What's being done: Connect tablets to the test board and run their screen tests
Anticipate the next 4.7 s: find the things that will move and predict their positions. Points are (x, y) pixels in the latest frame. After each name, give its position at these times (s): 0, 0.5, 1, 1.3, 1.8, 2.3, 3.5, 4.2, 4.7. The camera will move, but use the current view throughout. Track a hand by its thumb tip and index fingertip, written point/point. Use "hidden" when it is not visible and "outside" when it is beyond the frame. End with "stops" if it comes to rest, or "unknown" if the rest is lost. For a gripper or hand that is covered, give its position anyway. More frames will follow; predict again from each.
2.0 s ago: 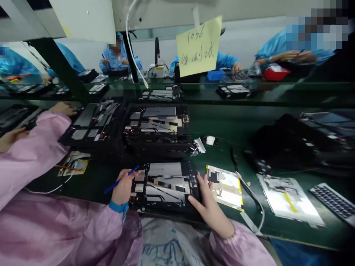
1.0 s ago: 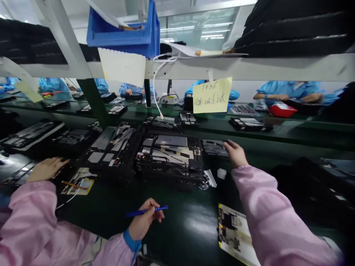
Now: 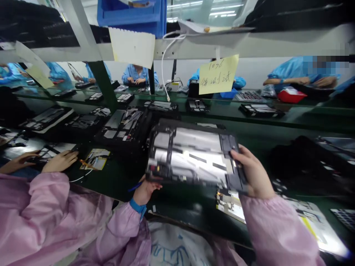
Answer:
black tablet assembly: (194, 157) (176, 193) (177, 192) (177, 193) (184, 192) hidden (193, 188) stops
blue pen: (148, 185) (140, 189) (144, 188) (140, 182) (136, 187) (132, 192) (216, 189) stops
right hand: (228, 151)/(229, 145) (191, 198)/(201, 180) (191, 198)/(191, 197) (199, 206)/(194, 206) (223, 196)/(205, 195) unknown

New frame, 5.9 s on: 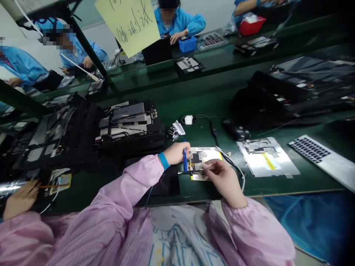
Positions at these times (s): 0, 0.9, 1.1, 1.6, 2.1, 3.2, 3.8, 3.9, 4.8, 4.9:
blue pen: (185, 160) (186, 162) (186, 162) (187, 161) (191, 169) (184, 169) stops
left hand: (190, 156)/(185, 155) (188, 159)/(187, 161) (188, 160)/(187, 162) (189, 160)/(188, 161) (197, 164)/(192, 165) (186, 167)/(185, 167) stops
right hand: (203, 168)/(204, 164) (197, 171)/(191, 163) (197, 170)/(191, 162) (196, 171)/(188, 161) (201, 167)/(196, 161) (200, 171)/(194, 165) (200, 173)/(193, 164) stops

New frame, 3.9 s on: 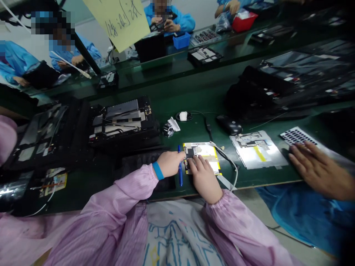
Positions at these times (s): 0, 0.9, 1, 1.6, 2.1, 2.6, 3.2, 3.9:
black tablet assembly: (148, 174) (148, 174) (148, 174) (148, 174) (143, 180) (143, 187) (139, 186) (138, 191)
blue pen: (180, 166) (180, 165) (180, 165) (166, 171) (114, 170) (112, 172) (105, 174) (109, 176)
left hand: (179, 162)/(181, 162) (181, 161)/(181, 162) (181, 161)/(181, 162) (170, 162)/(170, 164) (118, 165)/(114, 166) (117, 167)/(111, 170) (115, 167)/(111, 171) (116, 169)/(113, 172)
right hand: (194, 169)/(188, 160) (196, 170)/(190, 161) (196, 170)/(189, 161) (192, 170)/(188, 161) (191, 159)/(195, 150) (188, 162)/(196, 148) (153, 186)/(154, 173) (140, 205)/(133, 194)

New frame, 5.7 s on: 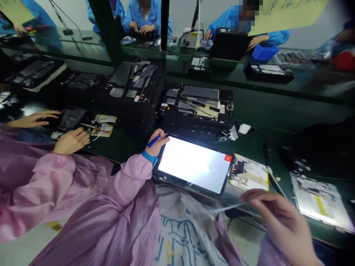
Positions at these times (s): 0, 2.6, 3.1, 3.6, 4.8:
clear protective film: (214, 203) hidden (189, 192) (198, 190) (245, 185)

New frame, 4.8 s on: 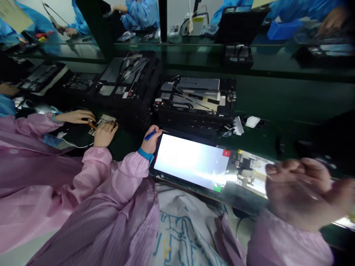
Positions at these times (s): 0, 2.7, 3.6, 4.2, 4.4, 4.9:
blue pen: (150, 135) hidden (151, 130) (156, 131) stops
white USB cable: hidden (284, 170) (248, 167) (239, 171) stops
right hand: (344, 177)/(300, 158) (282, 169)/(286, 168) (240, 168)/(238, 177) (238, 168)/(233, 176) (236, 169)/(233, 178) (233, 168)/(234, 179)

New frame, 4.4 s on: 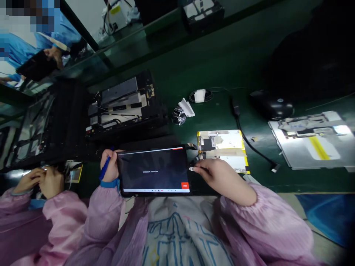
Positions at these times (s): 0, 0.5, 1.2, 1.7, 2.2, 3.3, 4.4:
white USB cable: (195, 169) (193, 170) (190, 173) (190, 177) (192, 178) (220, 171) hidden
black adapter cable: (239, 124) (239, 124) (239, 124) (239, 124) (239, 124) (239, 124) (210, 130)
right hand: (193, 167)/(196, 175) (190, 167)/(196, 177) (189, 176)/(187, 175) (189, 180)/(187, 179) (191, 181)/(187, 179) (219, 179)/(224, 181) (191, 168)/(198, 172)

